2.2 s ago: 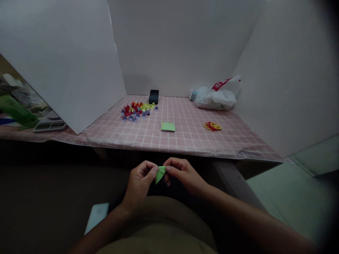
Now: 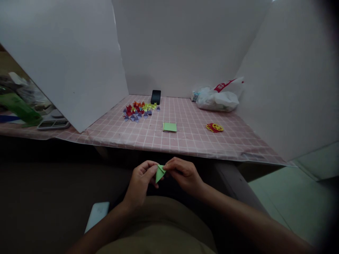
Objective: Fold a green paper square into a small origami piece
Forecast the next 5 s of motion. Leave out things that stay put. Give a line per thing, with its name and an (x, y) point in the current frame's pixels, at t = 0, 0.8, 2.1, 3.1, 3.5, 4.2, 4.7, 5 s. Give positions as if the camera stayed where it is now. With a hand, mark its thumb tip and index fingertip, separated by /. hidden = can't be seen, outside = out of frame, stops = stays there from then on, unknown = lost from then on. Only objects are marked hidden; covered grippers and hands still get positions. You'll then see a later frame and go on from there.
folded green origami paper: (160, 173) (163, 174) (165, 166) (164, 167) (162, 172) (161, 174) stops
left hand: (159, 165)/(160, 168) (162, 168)/(160, 173) (161, 166)/(162, 171) (160, 167)/(162, 172) (161, 169)/(160, 173) stops
right hand: (168, 169)/(164, 172) (167, 167)/(168, 164) (165, 168)/(168, 172) (164, 169)/(167, 173) (163, 172)/(166, 178) (161, 175)/(165, 180) (161, 175)/(164, 181) (161, 177)/(164, 183)

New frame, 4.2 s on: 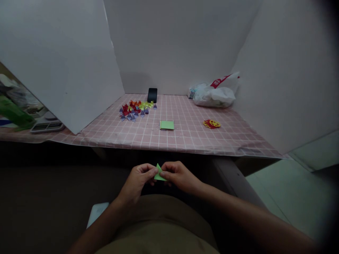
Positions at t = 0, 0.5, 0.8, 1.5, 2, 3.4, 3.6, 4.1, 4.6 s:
right hand: (158, 173)/(163, 179) (159, 174)/(161, 179) (159, 176)/(161, 181) (159, 173)/(161, 180) (161, 169)/(163, 176) stops

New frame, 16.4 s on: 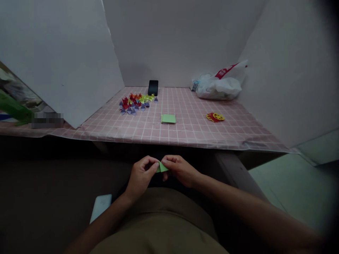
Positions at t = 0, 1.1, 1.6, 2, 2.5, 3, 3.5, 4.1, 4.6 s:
folded green origami paper: (162, 168) (160, 169) (160, 168) (160, 169) (158, 169) (154, 162) (157, 165) (159, 162) (160, 161)
left hand: (159, 163)/(160, 166) (158, 163)/(159, 167) (158, 161)/(159, 166) (159, 162)/(159, 166) (158, 161)/(158, 166) (152, 156)/(152, 161) (157, 160)/(156, 166) (158, 160)/(158, 165) (160, 162)/(158, 168)

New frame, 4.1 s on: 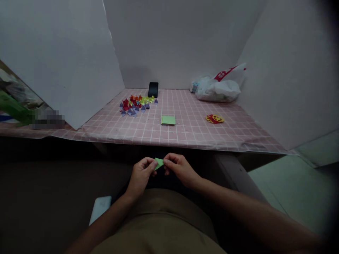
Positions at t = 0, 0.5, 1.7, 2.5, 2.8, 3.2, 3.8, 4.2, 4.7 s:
left hand: (158, 161)/(158, 166) (159, 163)/(158, 170) (160, 165)/(157, 174) (158, 165)/(158, 167) (156, 165)/(156, 166) (158, 166)/(157, 163) (161, 169)/(158, 168) stops
right hand: (162, 161)/(165, 166) (161, 162)/(165, 166) (159, 165)/(159, 160) (160, 163)/(162, 167) (160, 166)/(163, 166) (161, 164)/(164, 169) stops

